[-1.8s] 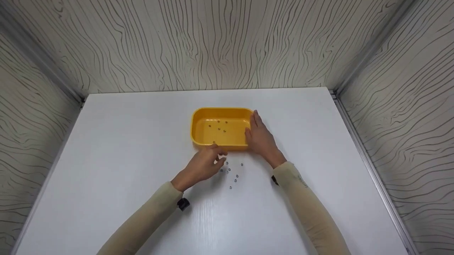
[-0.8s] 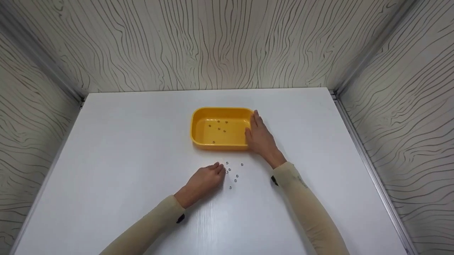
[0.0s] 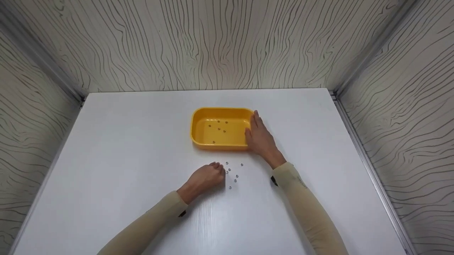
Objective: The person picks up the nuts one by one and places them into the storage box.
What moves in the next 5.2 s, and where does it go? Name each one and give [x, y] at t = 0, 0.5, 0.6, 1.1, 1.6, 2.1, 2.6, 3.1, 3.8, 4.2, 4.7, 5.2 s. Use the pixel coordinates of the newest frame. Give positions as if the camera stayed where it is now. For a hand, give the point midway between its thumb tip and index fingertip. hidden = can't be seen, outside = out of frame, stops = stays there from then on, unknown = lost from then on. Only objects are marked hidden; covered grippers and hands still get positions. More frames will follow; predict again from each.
left hand: [224, 176] [224, 176] [223, 177] [223, 180] [225, 181] [222, 182] [222, 180] [222, 174] [224, 166] [224, 164] [223, 157] [223, 144]

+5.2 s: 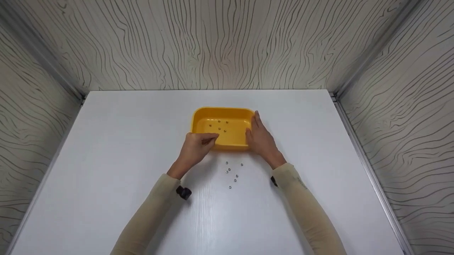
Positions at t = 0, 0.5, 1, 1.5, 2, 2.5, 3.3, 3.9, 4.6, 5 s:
left hand: [223, 144] [221, 138] [220, 134] [218, 131] [217, 129] [215, 127] [204, 125] stops
right hand: [256, 128] [255, 128] [255, 128] [255, 129] [255, 128] [255, 129] [254, 128] [256, 129] [248, 145] [246, 154]

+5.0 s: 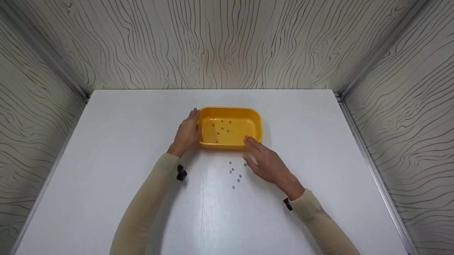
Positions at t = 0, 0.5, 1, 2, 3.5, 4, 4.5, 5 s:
right hand: [250, 154] [249, 167] [250, 171] [253, 177] [251, 175] [251, 170] [247, 164] [245, 152]

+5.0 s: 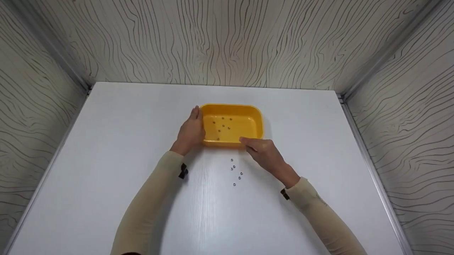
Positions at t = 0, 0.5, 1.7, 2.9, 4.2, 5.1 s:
small metal nut: hidden [239, 135] [241, 121] [241, 126] stops
right hand: [248, 149] [244, 142] [249, 124] [249, 122] [245, 156] [244, 181]

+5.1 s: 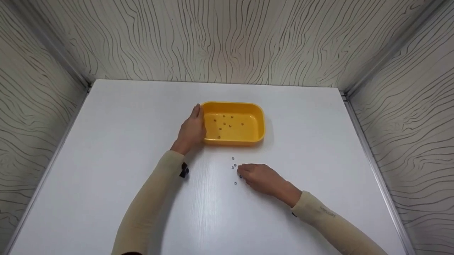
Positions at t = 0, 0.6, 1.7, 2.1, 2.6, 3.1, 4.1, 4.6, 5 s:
right hand: [245, 180] [247, 181] [254, 180] [253, 179] [252, 180] [253, 179] [252, 171] [249, 168] [248, 164]

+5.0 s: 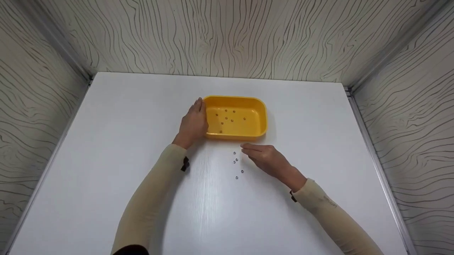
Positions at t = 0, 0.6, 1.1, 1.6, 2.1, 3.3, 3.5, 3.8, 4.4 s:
right hand: [249, 159] [250, 148] [251, 138] [251, 128] [252, 123] [258, 120] [258, 119] [256, 119] [254, 126]

